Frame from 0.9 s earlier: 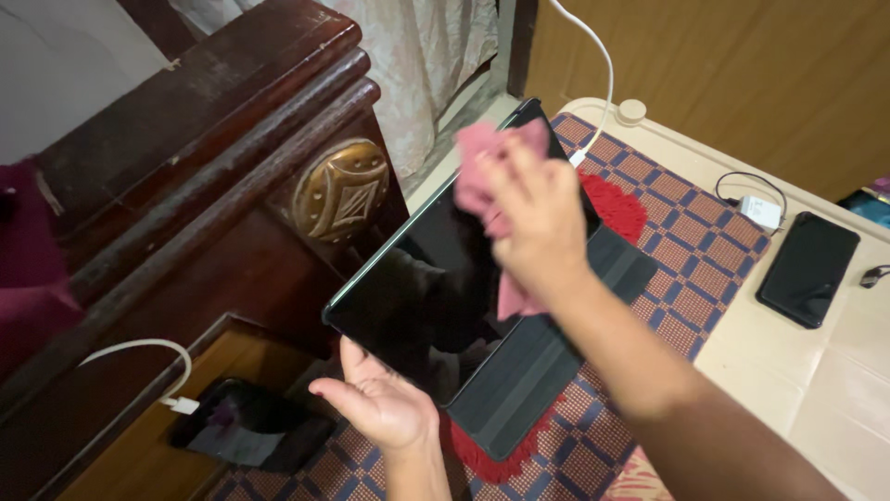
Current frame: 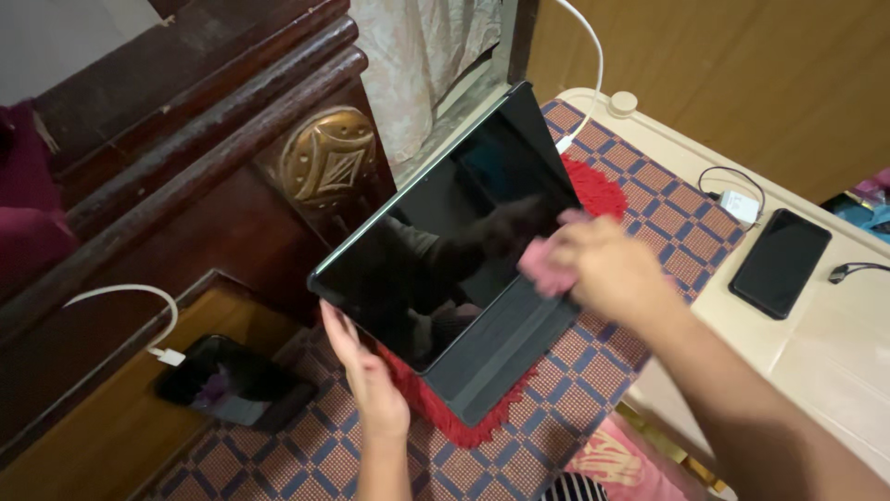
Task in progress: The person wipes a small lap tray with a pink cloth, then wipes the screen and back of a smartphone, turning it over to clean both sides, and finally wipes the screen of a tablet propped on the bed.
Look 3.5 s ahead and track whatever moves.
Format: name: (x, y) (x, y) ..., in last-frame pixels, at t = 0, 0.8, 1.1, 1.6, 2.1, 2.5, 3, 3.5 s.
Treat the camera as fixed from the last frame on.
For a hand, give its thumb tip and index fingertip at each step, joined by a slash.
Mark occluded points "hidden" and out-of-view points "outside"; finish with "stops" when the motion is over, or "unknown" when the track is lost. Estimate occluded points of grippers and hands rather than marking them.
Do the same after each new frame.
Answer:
pink cloth: (552, 260) (489, 363) (577, 261) (579, 238) (491, 383) (586, 290) (545, 279) (464, 390)
left hand: (371, 356)/(332, 297) (482, 419)/(392, 354) (478, 410)/(397, 354) (488, 413)/(394, 352) (471, 401)/(400, 354) (484, 412)/(401, 356) (485, 411)/(398, 351) (461, 396)/(403, 351)
right hand: (571, 282)/(549, 261) (481, 405)/(462, 395) (585, 259)/(569, 251) (584, 259)/(570, 240) (463, 432)/(445, 420) (598, 296)/(574, 276) (518, 331)/(528, 285) (454, 432)/(433, 409)

